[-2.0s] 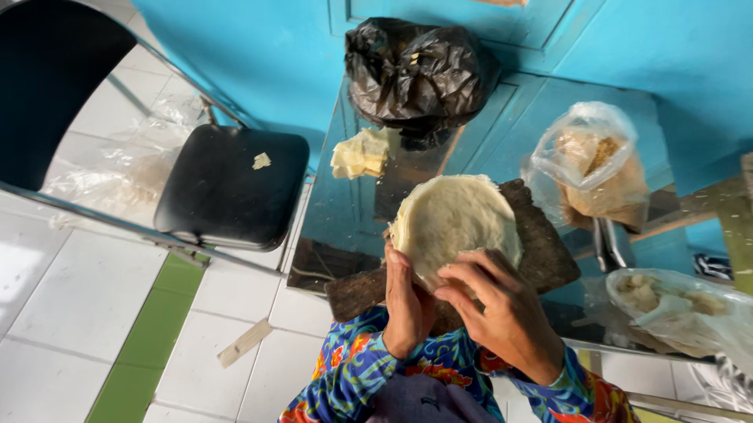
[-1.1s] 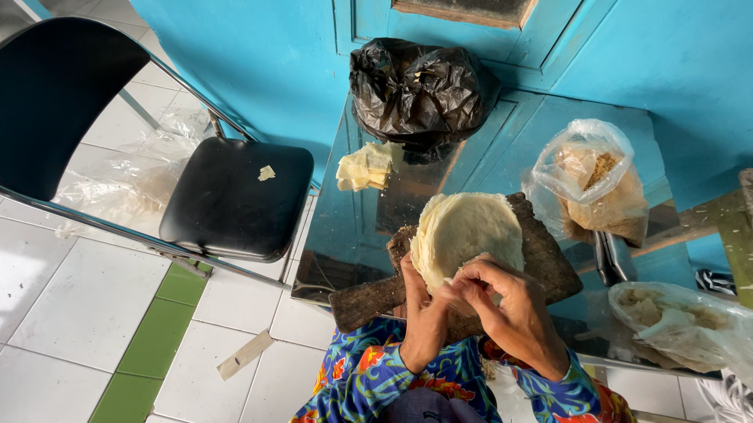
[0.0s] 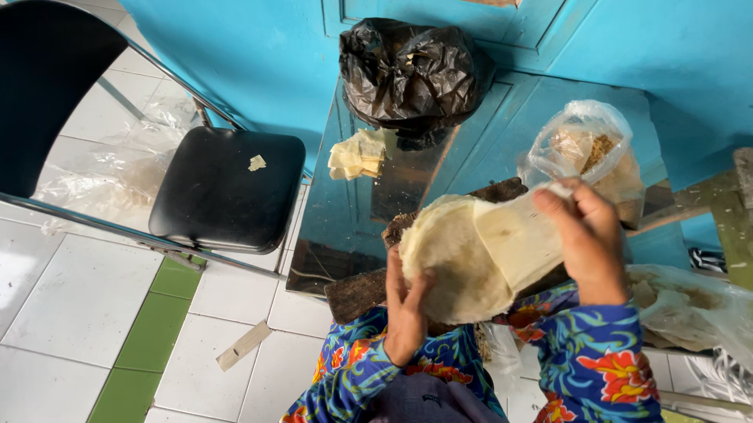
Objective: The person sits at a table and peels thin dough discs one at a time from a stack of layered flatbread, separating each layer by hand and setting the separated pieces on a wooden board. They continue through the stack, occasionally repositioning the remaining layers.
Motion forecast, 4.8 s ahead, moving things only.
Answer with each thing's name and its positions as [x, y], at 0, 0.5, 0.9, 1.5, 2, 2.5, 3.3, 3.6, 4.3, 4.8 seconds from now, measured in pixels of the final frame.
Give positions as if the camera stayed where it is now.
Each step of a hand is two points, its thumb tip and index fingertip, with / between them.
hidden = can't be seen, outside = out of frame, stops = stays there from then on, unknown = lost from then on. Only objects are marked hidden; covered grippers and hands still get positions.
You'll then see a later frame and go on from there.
stack of thin round flatbread layers: [452, 260] [322, 231] [343, 233] [363, 231] [422, 227] [458, 231] [460, 230] [456, 228] [447, 232] [445, 228]
thin pale dough disc: [520, 239] [550, 209] [474, 237] [500, 230] stops
left hand: [427, 273]/[413, 238] [329, 279]/[301, 261] [318, 264]/[300, 240] [333, 257]/[322, 230] [383, 250]/[378, 225] [446, 272]/[424, 228] [452, 267]/[428, 226] [453, 268]/[432, 231] [448, 256]/[427, 231] [458, 264]/[424, 230]
right hand: [545, 196]/[547, 192] [539, 190]/[532, 194] [490, 222]/[492, 226] [497, 248]/[507, 226] [457, 283]/[459, 262] [471, 272]/[468, 269] [471, 266]/[467, 266] [469, 264]/[470, 260] [483, 232]/[482, 224] [460, 256]/[471, 244]

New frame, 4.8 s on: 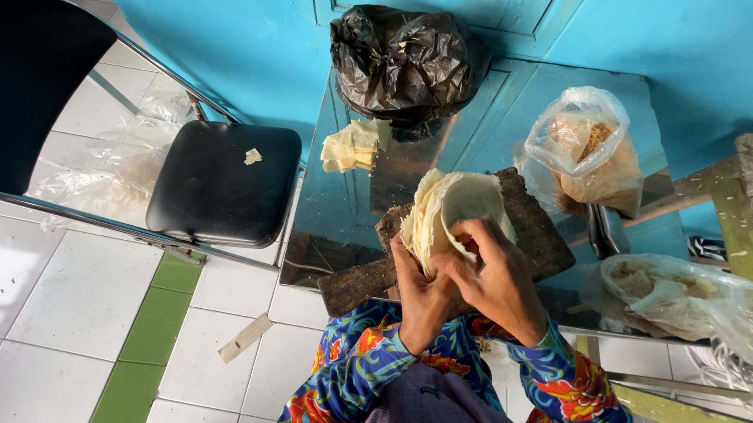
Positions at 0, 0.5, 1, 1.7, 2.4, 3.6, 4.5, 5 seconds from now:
stack of thin round flatbread layers: [439, 220] [439, 226] [443, 229] [445, 236] [324, 214] [367, 213] [449, 217] [451, 222]
thin pale dough disc: [474, 213] [481, 225] [492, 229] [522, 228] [492, 223] [466, 234] hidden hidden
left hand: [452, 256]/[417, 222] [451, 256]/[423, 226] [447, 251]/[423, 225] [425, 251]/[406, 225] [294, 245]/[287, 224] [337, 236]/[327, 217] [402, 245]/[409, 219] [412, 252]/[412, 223]
right hand: [453, 248]/[464, 235] [469, 219]/[478, 211] [504, 210]/[511, 210] [531, 200]/[534, 194] [525, 196]/[519, 185] [473, 273]/[474, 266] [442, 281]/[449, 263] [450, 268]/[454, 260]

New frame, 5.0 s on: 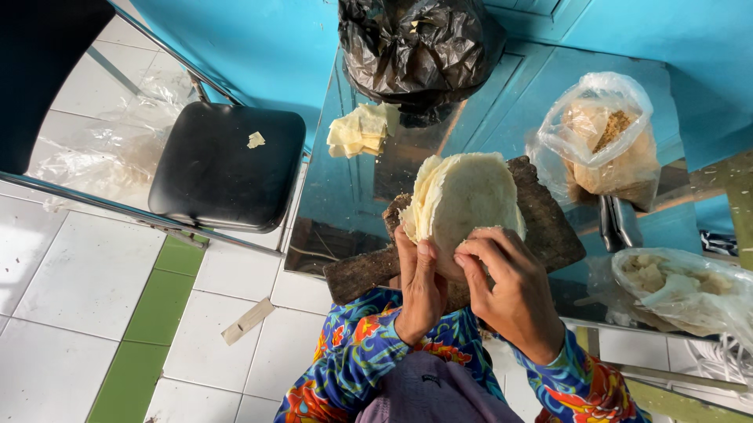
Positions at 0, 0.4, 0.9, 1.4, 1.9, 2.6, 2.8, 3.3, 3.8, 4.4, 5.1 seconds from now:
stack of thin round flatbread layers: [461, 211] [461, 213] [457, 217] [465, 235] [376, 225] [366, 203] [385, 204] [467, 212] [466, 214] [462, 222] [402, 229]
thin pale dough disc: hidden hidden [483, 205] [499, 200] [603, 192] [476, 224] [486, 222] stops
thin pale dough disc: hidden hidden hidden hidden hidden hidden hidden hidden [494, 204] [500, 209] [588, 202]
left hand: [420, 241]/[420, 211] [426, 241]/[424, 212] [430, 240]/[428, 213] [426, 243]/[431, 219] [319, 248]/[331, 223] [313, 231]/[317, 209] [328, 227]/[342, 208] [428, 240]/[427, 211] [461, 258]/[443, 213] [462, 245]/[446, 215] [361, 255]/[352, 233]
right hand: [459, 258]/[464, 250] [472, 250]/[475, 242] [480, 247]/[483, 239] [489, 216]/[495, 208] [613, 162]/[605, 161] [499, 205]/[500, 189] [499, 209]/[500, 183] [469, 264]/[465, 252] [480, 237]/[487, 218] [471, 231]/[484, 212] [617, 163]/[609, 160]

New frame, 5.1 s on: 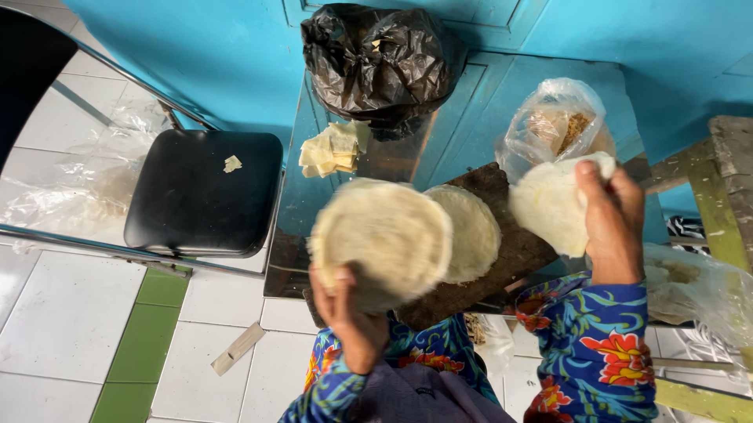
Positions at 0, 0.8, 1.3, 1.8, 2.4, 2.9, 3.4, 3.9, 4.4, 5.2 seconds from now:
stack of thin round flatbread layers: [381, 244] [341, 223] [347, 221] [363, 219] [432, 225] [434, 226] [430, 229] [432, 235] [434, 233] [352, 236]
thin pale dough disc: [558, 203] [451, 234] stops
thin pale dough disc: hidden hidden hidden hidden hidden hidden [450, 217] [458, 218] [461, 223] [573, 201]
left hand: [341, 274]/[332, 252] [300, 257]/[291, 234] [307, 252]/[303, 233] [329, 247]/[322, 228] [377, 251]/[390, 225] [395, 254]/[397, 229] [406, 262]/[405, 231] [415, 259]/[404, 232] [421, 265]/[400, 235] [313, 265]/[308, 246]
right hand: [581, 163]/[574, 161] [478, 210]/[482, 206] [494, 228]/[503, 192] [482, 242]/[478, 225] [422, 285]/[421, 265] [445, 266]/[440, 255] [443, 253]/[442, 250] [459, 248]/[456, 241] [461, 229]/[466, 224] [567, 175]/[562, 166]

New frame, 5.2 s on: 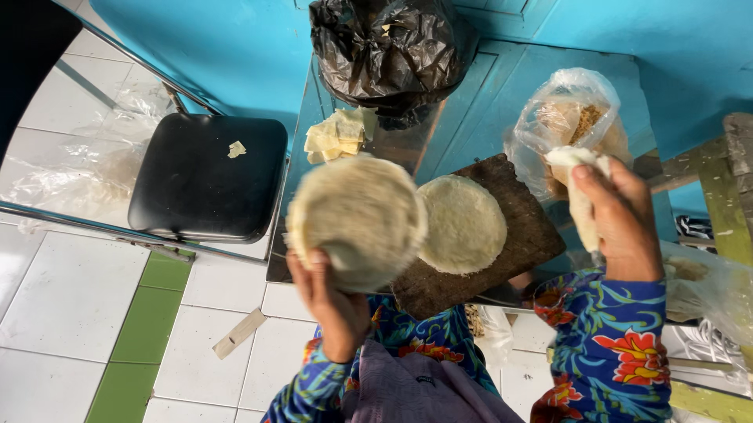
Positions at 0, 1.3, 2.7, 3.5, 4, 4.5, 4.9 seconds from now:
stack of thin round flatbread layers: [356, 223] [390, 215] [302, 225] [337, 219] [433, 217] [439, 216] [443, 218]
thin pale dough disc: [582, 194] [460, 218] [460, 218] hidden hidden hidden hidden
thin pale dough disc: hidden hidden [550, 196] [453, 224] hidden hidden hidden
left hand: [316, 252]/[311, 232] [347, 240]/[349, 217] [254, 263]/[258, 238] [284, 249]/[292, 224] [368, 245]/[383, 219] [419, 267]/[402, 213] [420, 273]/[409, 213]
right hand: [577, 168]/[572, 159] [451, 240]/[448, 219] [554, 169]/[550, 165] [479, 201]/[483, 188] [418, 287]/[420, 262] [440, 280]/[443, 262] [443, 279]/[448, 266]

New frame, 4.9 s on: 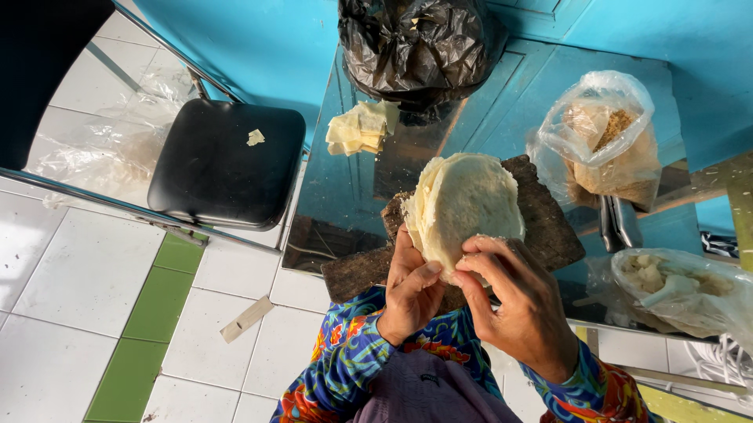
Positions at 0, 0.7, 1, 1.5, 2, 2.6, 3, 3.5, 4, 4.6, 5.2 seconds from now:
stack of thin round flatbread layers: [462, 215] [467, 222] [469, 218] [462, 219] [456, 212] [428, 232] [297, 202] [342, 203] [389, 204] [458, 214] [454, 213]
thin pale dough disc: hidden hidden hidden [486, 207] [488, 203] [576, 194] [529, 194] [470, 224] [480, 222] hidden hidden
left hand: [435, 270]/[427, 209] [442, 256]/[428, 213] [436, 253]/[432, 213] [438, 253]/[430, 211] [448, 247]/[430, 212] [380, 249]/[372, 224] [262, 245]/[254, 219] [304, 233]/[300, 211] [353, 232]/[346, 205] [431, 251]/[417, 210] [447, 251]/[421, 207]
right hand: [459, 276]/[465, 264] [494, 248]/[492, 231] [468, 269]/[467, 262] [472, 260]/[477, 245] [471, 238]/[480, 217] [618, 168]/[614, 155] [562, 172]/[556, 167] [501, 214]/[502, 206] [491, 232]/[507, 198] [463, 260]/[459, 253] [460, 248]/[464, 235]

